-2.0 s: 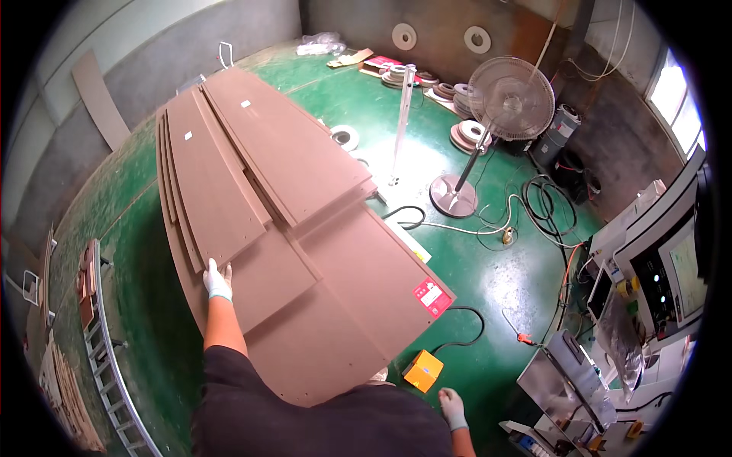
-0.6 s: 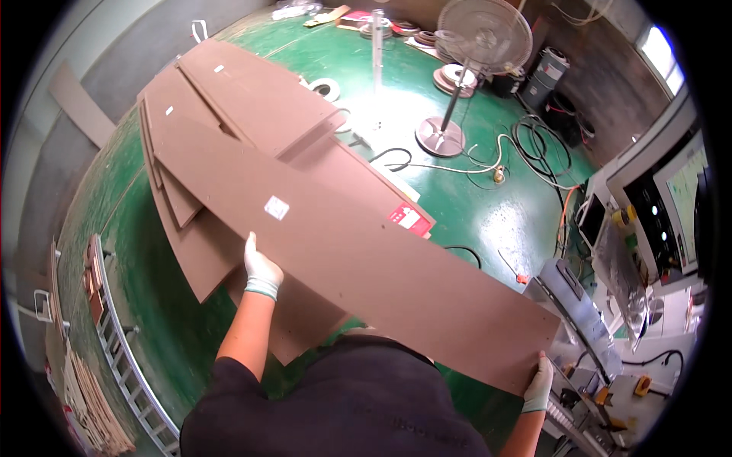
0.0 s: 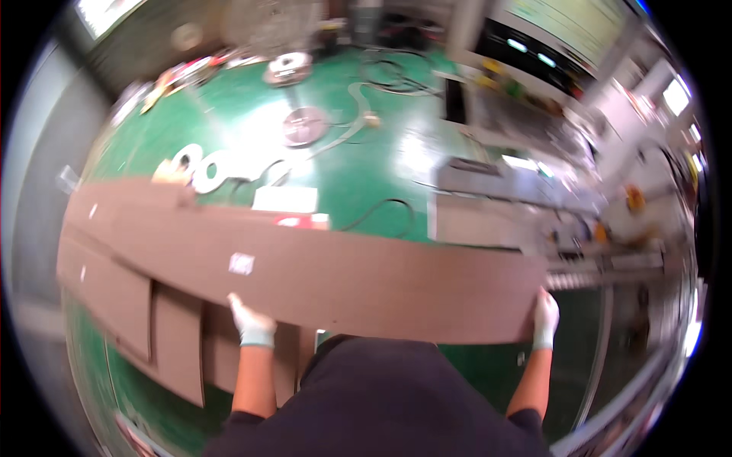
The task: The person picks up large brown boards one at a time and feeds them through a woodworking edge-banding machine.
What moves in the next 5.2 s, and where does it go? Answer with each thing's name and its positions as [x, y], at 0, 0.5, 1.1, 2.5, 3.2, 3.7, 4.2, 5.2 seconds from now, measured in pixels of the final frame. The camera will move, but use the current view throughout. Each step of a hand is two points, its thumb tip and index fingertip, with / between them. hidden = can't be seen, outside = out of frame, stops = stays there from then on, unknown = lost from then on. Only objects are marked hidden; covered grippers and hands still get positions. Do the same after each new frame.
long narrow brown board: [292, 272] [437, 249] [500, 237] [588, 237] [578, 236] [593, 237] [590, 232] [614, 221]
left hand: [230, 292]/[249, 276] [267, 274]/[293, 258] [275, 233]/[286, 228] [425, 283]/[415, 291] [474, 283]/[486, 242] [413, 283]/[413, 241] [466, 269]/[463, 236] [524, 226]/[524, 203]
right hand: [541, 290]/[535, 295] [529, 284]/[538, 275] [551, 264]/[562, 256] [597, 255]/[600, 255] [586, 253]/[586, 253] [549, 257]/[551, 253] [579, 252]/[579, 250] [553, 262]/[555, 256]

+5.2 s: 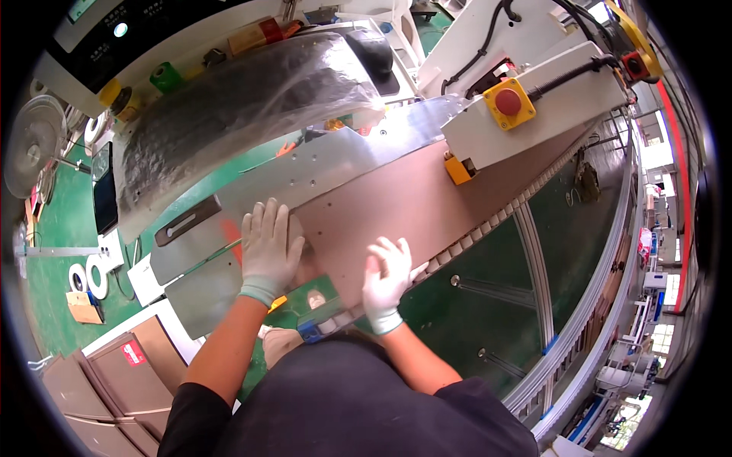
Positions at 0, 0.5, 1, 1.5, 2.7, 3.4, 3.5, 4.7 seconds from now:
long narrow brown board: [440, 206] [473, 194] [541, 189] hidden hidden hidden hidden hidden
wide brown board: [106, 446] [106, 446] [106, 446] [106, 446] [107, 439] outside outside [185, 456]
left hand: [296, 240]/[281, 207] [300, 245]/[282, 209] [286, 286]/[276, 264] [151, 429]/[152, 426] outside/[162, 451] [229, 442]/[242, 437] [237, 443]/[251, 435] [196, 452]/[196, 431]
right hand: [372, 259]/[372, 251] [446, 217]/[444, 213] [352, 274]/[355, 269] [310, 280]/[328, 279] [278, 332]/[281, 331] [225, 424]/[227, 417] [225, 426]/[228, 421] [385, 350]/[379, 350]

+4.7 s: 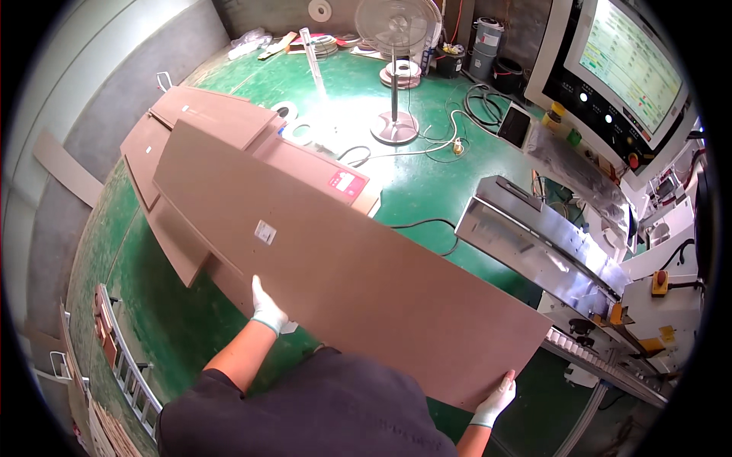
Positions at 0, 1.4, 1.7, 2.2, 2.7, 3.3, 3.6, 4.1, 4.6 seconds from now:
wide brown board: [320, 257] [531, 261] [561, 272] [542, 273] [520, 287] [544, 279] [580, 281] [581, 285] [587, 303]
left hand: [258, 275]/[285, 270] [400, 254]/[414, 257] [438, 291]/[437, 303] [361, 243]/[372, 241] [316, 246]/[314, 231] [338, 233]/[345, 234] [403, 270]/[410, 278] [428, 312]/[445, 272] [457, 322]/[484, 280]
right hand: [514, 371]/[502, 373] [553, 345]/[546, 336] [571, 356]/[568, 351] [576, 357]/[568, 351] [558, 343]/[546, 340] [575, 358]/[562, 356] [589, 368]/[586, 363] [578, 365]/[575, 357] [584, 370]/[579, 369]

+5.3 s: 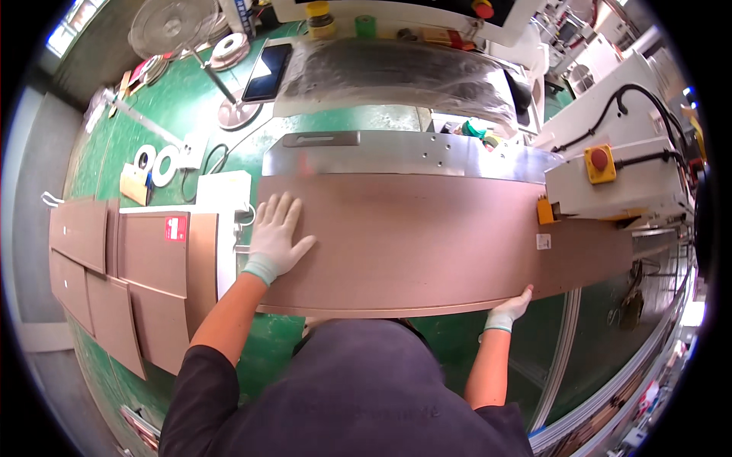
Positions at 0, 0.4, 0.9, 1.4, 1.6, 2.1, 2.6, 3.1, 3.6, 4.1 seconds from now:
wide brown board: [440, 240] [501, 243] [539, 247] [553, 238] [558, 246] [649, 280] stops
left hand: [309, 238]/[295, 199] [360, 225]/[360, 186] [374, 205]/[367, 169] [368, 204]/[364, 170] [377, 203]/[371, 168] [369, 191]/[355, 159] [334, 240]/[339, 229] [202, 370]/[200, 372] [132, 375]/[125, 375] [86, 357]/[78, 350]
right hand: [532, 285]/[523, 275] [542, 281]/[536, 271] [519, 287]/[514, 282] [514, 282]/[499, 268] [539, 282]/[530, 269] [458, 259]/[464, 251] [413, 266]/[417, 274] [409, 255]/[414, 264] [348, 260]/[360, 267] [358, 256]/[370, 265]

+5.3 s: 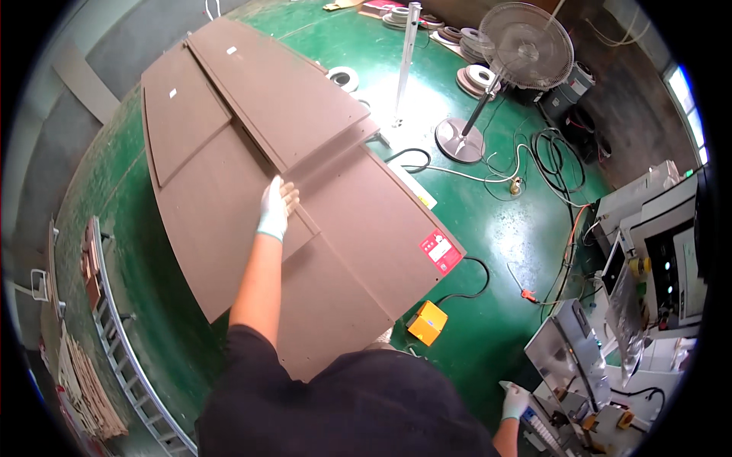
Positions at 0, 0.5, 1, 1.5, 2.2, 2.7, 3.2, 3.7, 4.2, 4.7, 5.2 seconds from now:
wide grooved brown board: [269, 86] [276, 78] [300, 134] [393, 220] [487, 334] [518, 350] [524, 360] [566, 400] stops
left hand: [276, 177]/[283, 181] [291, 160]/[298, 170] [377, 292]/[381, 304] [331, 248]/[343, 249] [318, 241]/[325, 242] [373, 270]/[383, 269] [395, 280]/[405, 279] [481, 375]/[480, 374] [474, 400]/[502, 376] [492, 414]/[525, 385] [502, 326]/[508, 297]
right hand: [516, 384]/[513, 388] [462, 375]/[459, 379] [419, 314]/[413, 309] [457, 342]/[447, 337] [519, 429]/[529, 433] [531, 427]/[541, 430] [538, 436]/[546, 435] [549, 451]/[556, 449] [544, 436]/[554, 436] [546, 442]/[551, 440] [537, 432]/[543, 429]

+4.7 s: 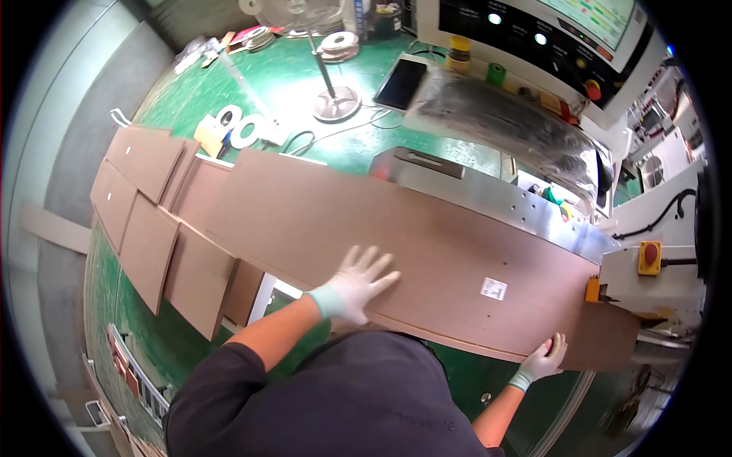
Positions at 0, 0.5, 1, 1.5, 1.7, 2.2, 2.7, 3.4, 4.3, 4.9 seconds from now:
wide grooved brown board: [435, 260] [462, 266] [498, 286] [535, 302] [541, 302] [561, 316] [591, 328] hidden hidden hidden
left hand: [364, 318]/[393, 270] [311, 217]/[300, 188] [364, 234]/[360, 197] [402, 221]/[407, 190] [424, 233]/[438, 205] [428, 226]/[438, 203] [431, 234]/[441, 212] [385, 272]/[389, 244] [162, 217]/[174, 210] [169, 193]/[179, 192]
right hand: [550, 340]/[557, 335] [515, 331]/[523, 325] [549, 347]/[552, 341] [499, 330]/[523, 324] [511, 335]/[521, 329] [542, 337]/[548, 334] [547, 351]/[549, 345] [426, 281]/[431, 271] [362, 289]/[370, 288] [367, 320]/[369, 319]

